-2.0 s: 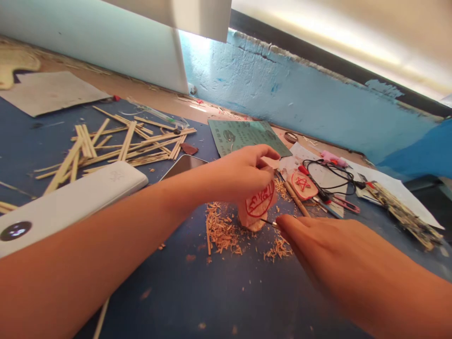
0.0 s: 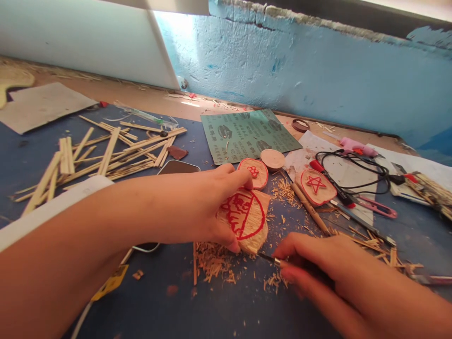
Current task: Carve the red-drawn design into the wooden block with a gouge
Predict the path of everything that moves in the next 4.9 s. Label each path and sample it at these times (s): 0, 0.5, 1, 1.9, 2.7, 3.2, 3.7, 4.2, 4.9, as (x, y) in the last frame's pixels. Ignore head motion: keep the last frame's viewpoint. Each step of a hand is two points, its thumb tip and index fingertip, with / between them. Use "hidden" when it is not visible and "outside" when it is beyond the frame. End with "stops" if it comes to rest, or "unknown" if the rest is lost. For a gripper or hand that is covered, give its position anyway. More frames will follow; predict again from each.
wooden block with red circular design: (242, 216) (243, 217) (243, 217) (242, 216) (242, 216) (243, 215) (251, 211) (250, 203) (254, 204)
dark-handled carving gouge: (280, 263) (278, 262) (276, 264) (272, 264) (270, 260) (268, 261) (277, 253) (286, 244) (287, 225)
left hand: (241, 251)/(248, 192) (239, 246)/(249, 189) (240, 249)/(249, 188) (238, 251)/(246, 190) (237, 249)/(251, 185) (240, 251)/(252, 181) (253, 238)/(251, 183) (262, 229)/(240, 183) (268, 229)/(243, 186)
right hand: (283, 274)/(280, 281) (274, 259)/(278, 272) (268, 258)/(275, 275) (275, 269)/(268, 278) (271, 267)/(268, 279) (268, 270)/(262, 276) unknown

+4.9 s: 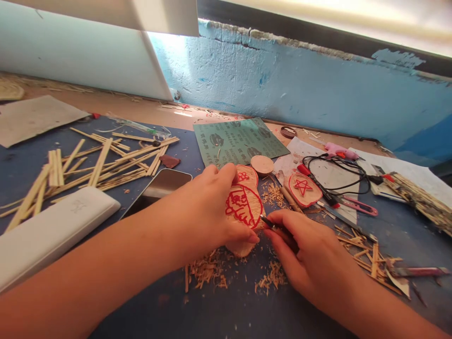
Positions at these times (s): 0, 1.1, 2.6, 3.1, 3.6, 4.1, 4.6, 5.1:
wooden block with red circular design: (244, 208) (248, 208) (252, 200) (266, 223) (275, 221) (253, 223) (245, 220) (215, 239)
dark-handled carving gouge: (275, 227) (280, 229) (296, 217) (301, 223) (320, 231) (371, 195) (275, 234) (268, 239)
left hand: (258, 232)/(234, 192) (247, 235)/(257, 186) (290, 199)/(265, 164) (301, 181)/(287, 207) (319, 197)/(297, 211) (292, 171)/(285, 187) (276, 178)/(267, 185) (289, 206)/(280, 206)
right hand: (273, 232)/(263, 230) (267, 237)/(273, 251) (277, 225)/(275, 238) (278, 230)/(276, 244) (289, 241)/(290, 260) (321, 199)/(322, 203) (273, 250)/(259, 230) (269, 250)/(248, 239)

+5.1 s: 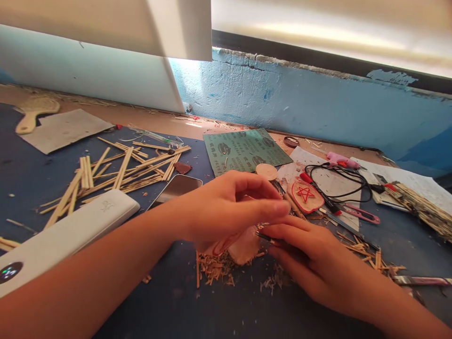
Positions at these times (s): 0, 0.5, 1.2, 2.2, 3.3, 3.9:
wooden block with red circular design: (227, 235) (225, 218) (233, 237) (231, 233) (236, 217) (250, 227)
dark-handled carving gouge: (273, 240) (270, 243) (269, 243) (271, 241) hidden (258, 245)
left hand: (291, 207)/(283, 209) (260, 194)/(269, 193) (269, 208)/(265, 213) (266, 206)/(256, 215) (254, 190)/(257, 180) (286, 203)/(279, 202)
right hand: (274, 251)/(255, 239) (270, 251)/(255, 240) (271, 253)/(251, 249) (272, 250)/(252, 244) (277, 259)/(245, 247) (279, 267)/(249, 261)

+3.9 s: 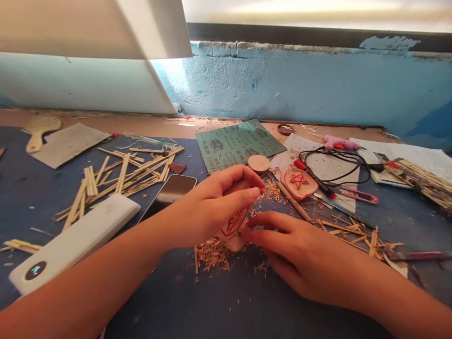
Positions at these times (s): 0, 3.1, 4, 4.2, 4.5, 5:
dark-handled carving gouge: (249, 233) hidden hidden hidden (236, 234) (237, 235)
left hand: (265, 191)/(263, 191) (253, 190)/(254, 184) (255, 192)/(252, 192) (256, 194)/(251, 195) (251, 206)/(254, 194) (252, 198)/(250, 188)
right hand: (269, 251)/(240, 248) (235, 298)/outside unknown

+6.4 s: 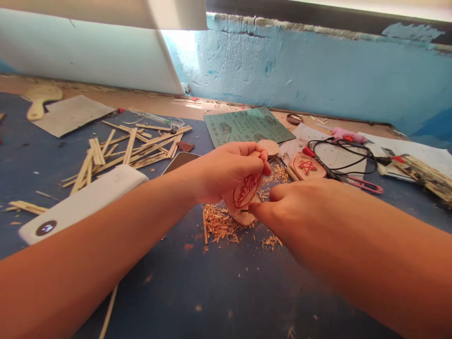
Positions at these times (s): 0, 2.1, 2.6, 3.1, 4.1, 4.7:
left hand: (269, 177)/(267, 168) (277, 176)/(274, 170) (278, 182)/(276, 174) (268, 169)/(269, 166) (263, 163)/(261, 162) (264, 163)/(263, 162)

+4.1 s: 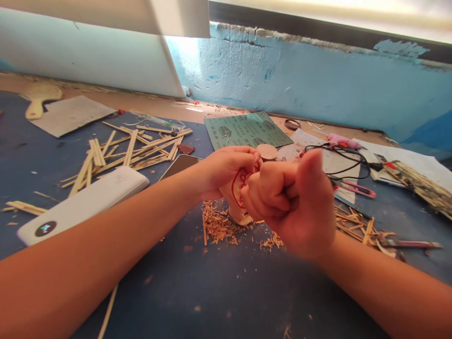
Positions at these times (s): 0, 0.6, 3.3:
right hand: (293, 145)/(296, 216) (262, 165)/(279, 216) (268, 157)/(290, 205)

